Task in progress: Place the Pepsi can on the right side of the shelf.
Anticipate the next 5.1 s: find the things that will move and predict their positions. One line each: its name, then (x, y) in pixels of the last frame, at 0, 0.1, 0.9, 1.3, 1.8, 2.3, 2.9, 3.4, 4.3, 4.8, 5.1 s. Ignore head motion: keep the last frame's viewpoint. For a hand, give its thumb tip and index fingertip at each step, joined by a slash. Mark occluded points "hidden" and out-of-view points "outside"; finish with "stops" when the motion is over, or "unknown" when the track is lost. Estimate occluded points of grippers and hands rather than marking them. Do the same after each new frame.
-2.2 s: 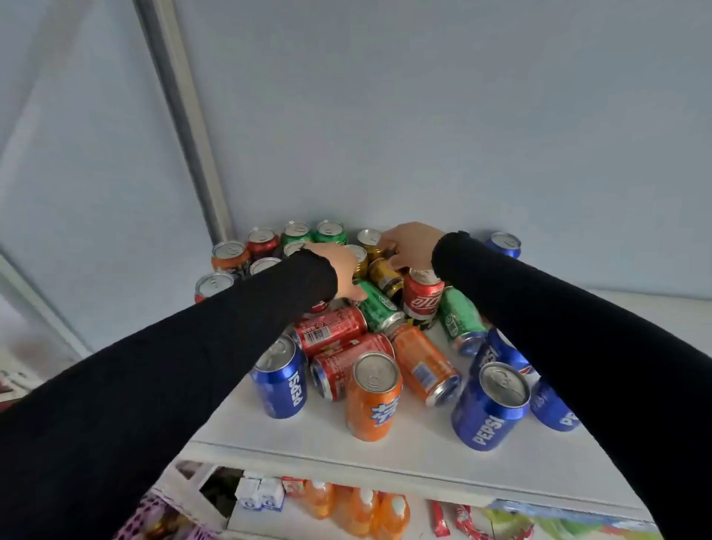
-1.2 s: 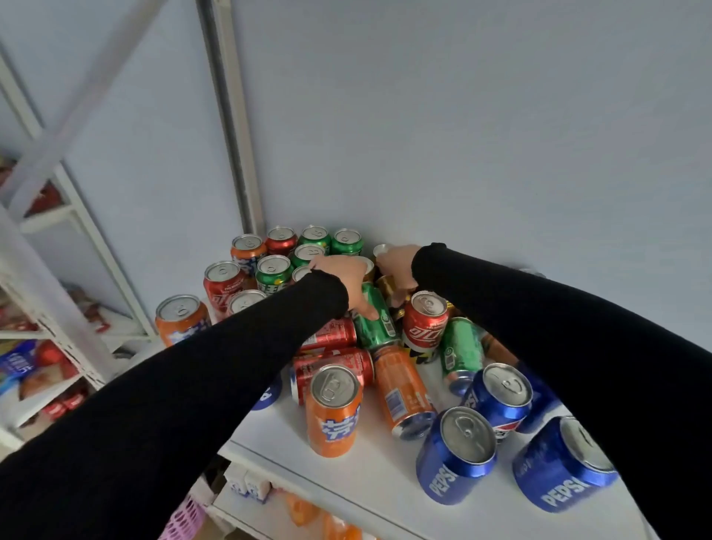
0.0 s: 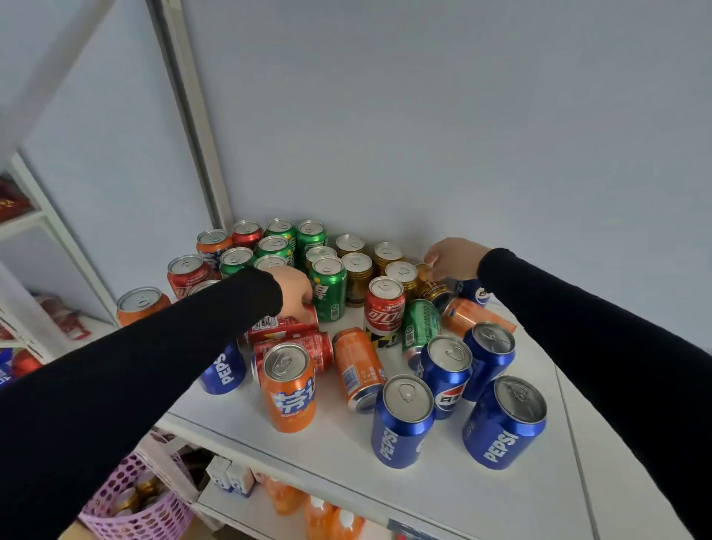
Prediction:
orange Fanta can: (359, 369) (359, 369) (359, 369) (359, 369) (359, 369) (359, 369) (359, 369) (359, 369) (354, 372) (352, 335) (350, 334)
orange Fanta can: (476, 318) (476, 318) (476, 318) (476, 318) (476, 318) (471, 320) (476, 308) (475, 303) (481, 306) stops
green Sprite can: (421, 331) (421, 331) (421, 331) (421, 331) (421, 331) (421, 331) (421, 331) (421, 331) (415, 327) (427, 315) (425, 313)
red Coca-Cola can: (283, 325) (283, 324) (284, 318) (295, 304) stops
red Coca-Cola can: (296, 350) (296, 350) (296, 350) (296, 350) (296, 350) (304, 355) (299, 340) (305, 336) stops
gold drink can: (434, 288) (433, 285) (427, 279) (427, 274) (425, 268) stops
left hand: (315, 319)/(302, 309) (317, 319)/(298, 313) (313, 312)/(310, 296) (304, 299)/(307, 278) (292, 303)/(291, 263) (336, 356)/(335, 327) (331, 346)/(339, 308) (304, 332)/(319, 303) (378, 364)/(346, 336) (359, 322)/(353, 310) (357, 316)/(360, 305)
right hand: (427, 276)/(426, 265) (429, 286)/(432, 281) (426, 295)/(425, 259) (427, 290)/(434, 257) (442, 272)/(444, 266) (464, 309)/(465, 303) (459, 304)/(456, 273) (472, 304)/(474, 277) (415, 334)/(429, 314) (439, 316)/(442, 292) (438, 302)/(442, 295)

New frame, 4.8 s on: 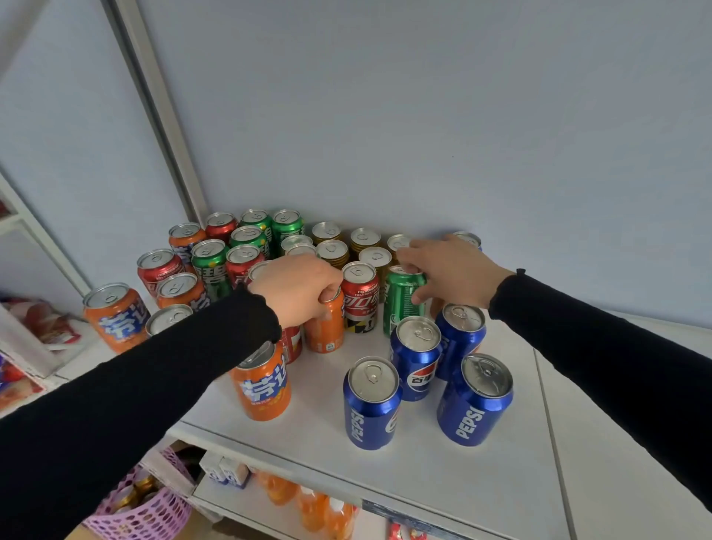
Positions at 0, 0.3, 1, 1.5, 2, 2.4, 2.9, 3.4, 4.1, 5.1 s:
blue Pepsi can: (170, 322) (170, 322) (170, 322) (170, 322) (172, 360) (176, 375) (192, 381) (230, 444) outside outside
blue Pepsi can: (372, 402) (372, 402) (372, 402) (372, 402) (369, 403) (351, 400) (342, 398) (385, 452) outside outside
left hand: (330, 308)/(323, 296) (327, 301)/(330, 291) (179, 312)/(181, 296) (165, 392)/(142, 319) (182, 389)/(162, 341) (189, 410)/(187, 353) (195, 422)/(198, 363) (235, 501)/(238, 421) outside outside
right hand: (412, 298)/(413, 274) (409, 284)/(413, 277) (251, 336)/(257, 329) (287, 449)/(291, 447) (343, 436)/(395, 411) (327, 438)/(374, 426) (312, 427)/(362, 393) (350, 473)/(400, 446) outside outside

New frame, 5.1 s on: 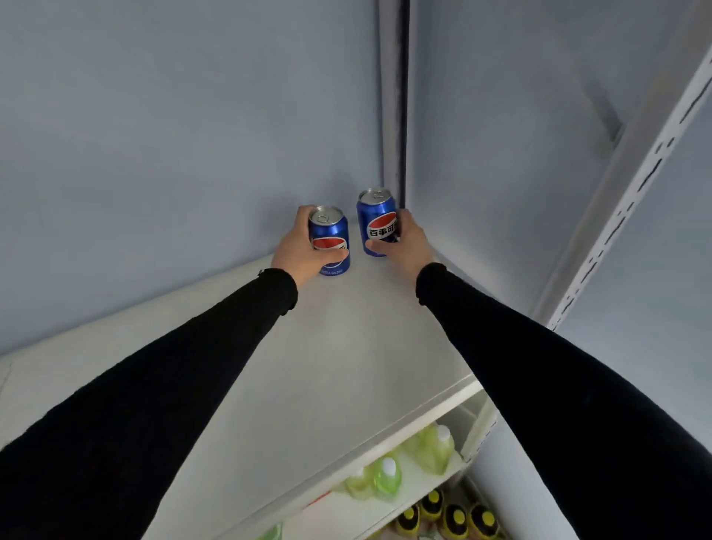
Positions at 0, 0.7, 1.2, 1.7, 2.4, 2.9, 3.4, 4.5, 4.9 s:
blue Pepsi can: (329, 241) (341, 215) stops
blue Pepsi can: (378, 222) (376, 204) (372, 196) stops
blue Pepsi can: outside outside outside outside outside outside outside (347, 262) (352, 236)
blue Pepsi can: outside outside outside outside outside outside outside (406, 242) (393, 221)
left hand: (349, 255)/(324, 216) (359, 230)/(334, 197) (316, 282)/(295, 252) (84, 511)/(60, 468) outside outside outside (366, 277)/(338, 232) (368, 252)/(346, 212)
right hand: (367, 247)/(385, 220) (370, 227)/(381, 203) (345, 272)/(345, 247) (159, 458)/(149, 411) outside outside outside (390, 267)/(413, 238) (380, 245)/(397, 223)

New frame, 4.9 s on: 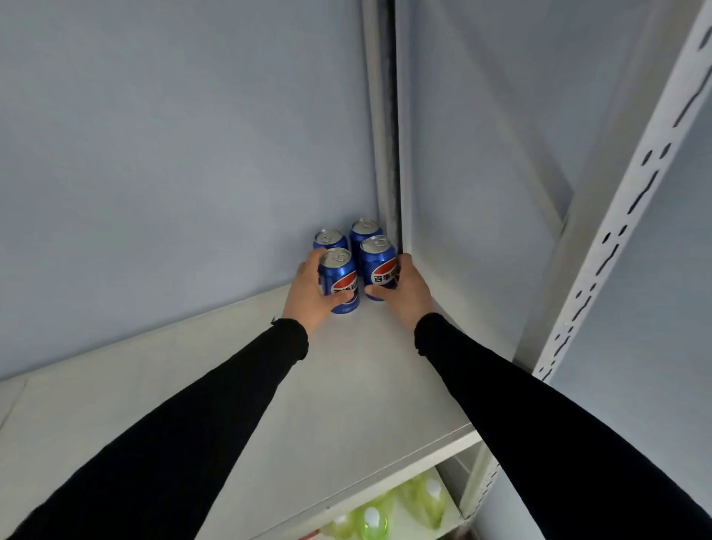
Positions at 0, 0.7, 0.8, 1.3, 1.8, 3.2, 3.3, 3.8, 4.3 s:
blue Pepsi can: outside outside outside outside outside outside outside outside (312, 421)
blue Pepsi can: outside outside outside outside outside outside outside outside (263, 378)
left hand: (352, 297)/(333, 256) (341, 307)/(314, 260) (318, 319)/(301, 280) (45, 484)/(35, 443) outside outside outside outside (251, 403)/(240, 358)
right hand: (365, 291)/(385, 268) (370, 301)/(395, 269) (365, 312)/(384, 284) (127, 466)/(136, 415) outside outside outside outside/(14, 450) (296, 460)/(335, 412)

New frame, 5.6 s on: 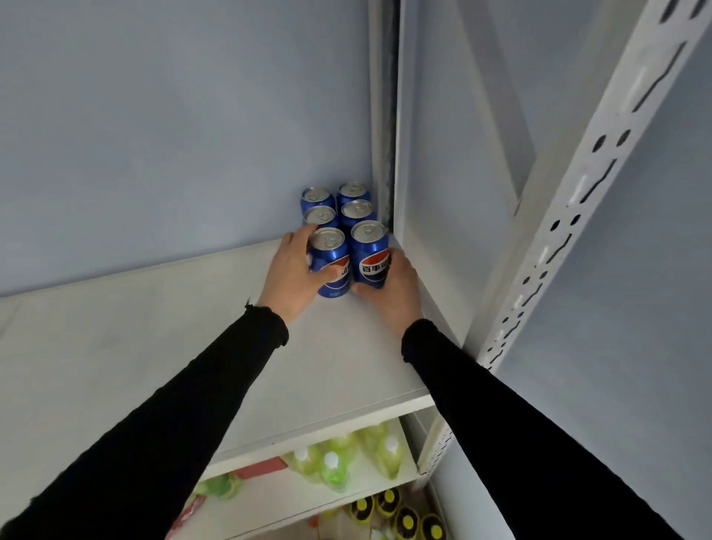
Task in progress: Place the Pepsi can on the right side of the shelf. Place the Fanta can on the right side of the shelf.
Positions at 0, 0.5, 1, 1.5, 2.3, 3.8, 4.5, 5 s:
orange Fanta can: outside outside outside outside outside (28, 466) (246, 257) (273, 224)
orange Fanta can: outside outside outside outside outside outside (203, 265) (236, 230)
left hand: (344, 268)/(325, 230) (227, 350)/(210, 314) outside outside outside outside (217, 285)/(198, 234) (250, 249)/(235, 206)
right hand: (348, 285)/(372, 254) (275, 356)/(279, 315) outside outside outside (27, 493)/(98, 437) (236, 280)/(264, 257) (263, 246)/(290, 224)

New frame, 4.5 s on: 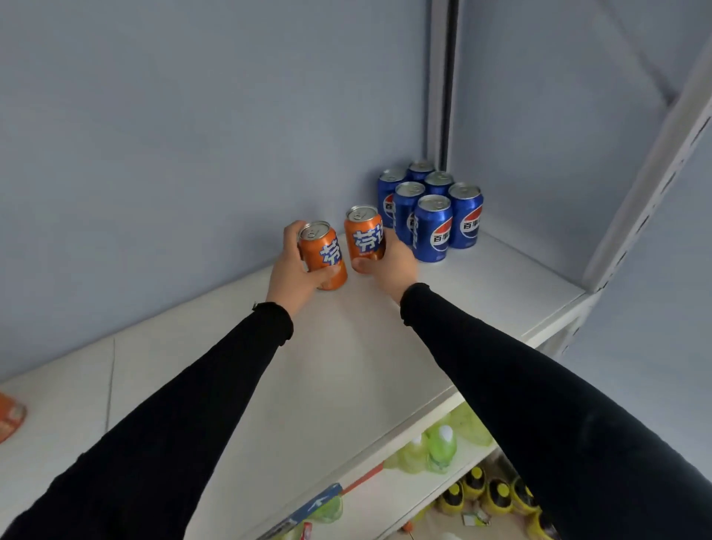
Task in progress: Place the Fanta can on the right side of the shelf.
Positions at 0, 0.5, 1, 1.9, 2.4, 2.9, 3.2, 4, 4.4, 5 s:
orange Fanta can: (365, 237) (359, 213) stops
orange Fanta can: (323, 255) (330, 224) stops
orange Fanta can: outside outside outside outside outside outside outside outside outside (308, 358)
orange Fanta can: (9, 416) (9, 416) (9, 416) (9, 416) (9, 416) outside outside outside (37, 485) (397, 329)
left hand: (338, 271)/(310, 227) (344, 239)/(325, 200) (343, 249)/(305, 207) (30, 518)/(5, 486) outside outside outside outside outside (327, 379)/(298, 327)
right hand: (353, 264)/(368, 239) (349, 237)/(366, 213) (354, 231)/(366, 207) (79, 476)/(68, 429) outside outside outside outside outside/(13, 487) (390, 367)/(407, 321)

